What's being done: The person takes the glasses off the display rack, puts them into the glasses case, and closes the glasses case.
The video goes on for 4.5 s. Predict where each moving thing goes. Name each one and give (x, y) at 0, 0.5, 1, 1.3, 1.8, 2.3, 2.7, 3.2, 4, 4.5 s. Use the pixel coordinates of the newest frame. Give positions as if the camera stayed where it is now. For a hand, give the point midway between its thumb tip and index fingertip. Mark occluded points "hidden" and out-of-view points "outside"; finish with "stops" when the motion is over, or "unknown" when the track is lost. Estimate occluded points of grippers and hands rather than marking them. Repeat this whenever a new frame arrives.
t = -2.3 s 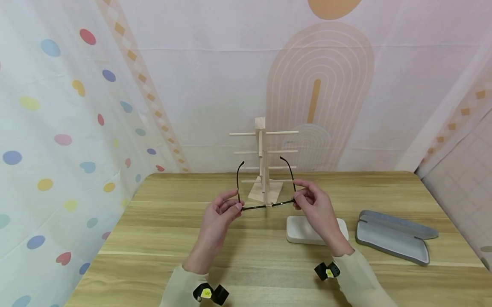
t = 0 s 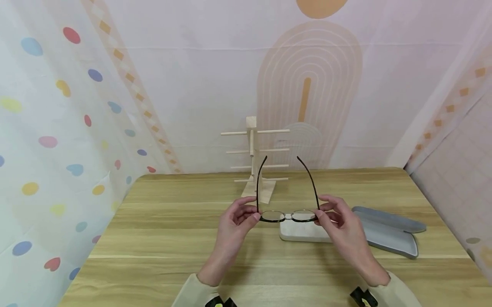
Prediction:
left hand: (247, 206) (254, 205) (255, 204) (255, 205) (255, 204) (256, 205) (257, 206) (257, 207) (258, 211) (259, 214)
right hand: (304, 204) (309, 208) (309, 211) (308, 213) stops

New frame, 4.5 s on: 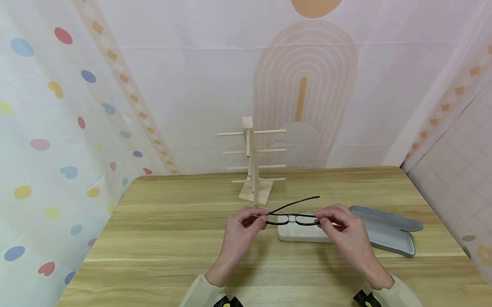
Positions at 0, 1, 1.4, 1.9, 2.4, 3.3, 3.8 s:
black-framed glasses: (292, 218) (300, 219) (310, 217) (325, 217) (341, 220) (365, 224) (375, 227)
left hand: (256, 215) (264, 216) (272, 216) (284, 214) (299, 213) (321, 215) (331, 217)
right hand: (305, 216) (314, 216) (325, 218) (341, 218) (358, 221) (383, 225) (391, 230)

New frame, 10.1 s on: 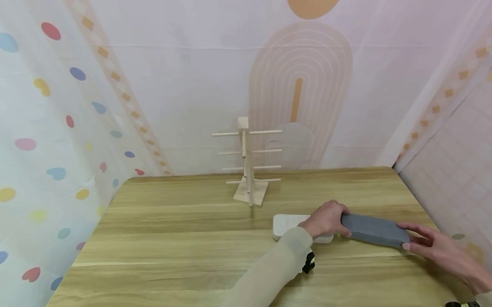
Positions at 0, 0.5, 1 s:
left hand: (338, 224) (342, 220) (326, 213)
right hand: (386, 232) (388, 228) (384, 219)

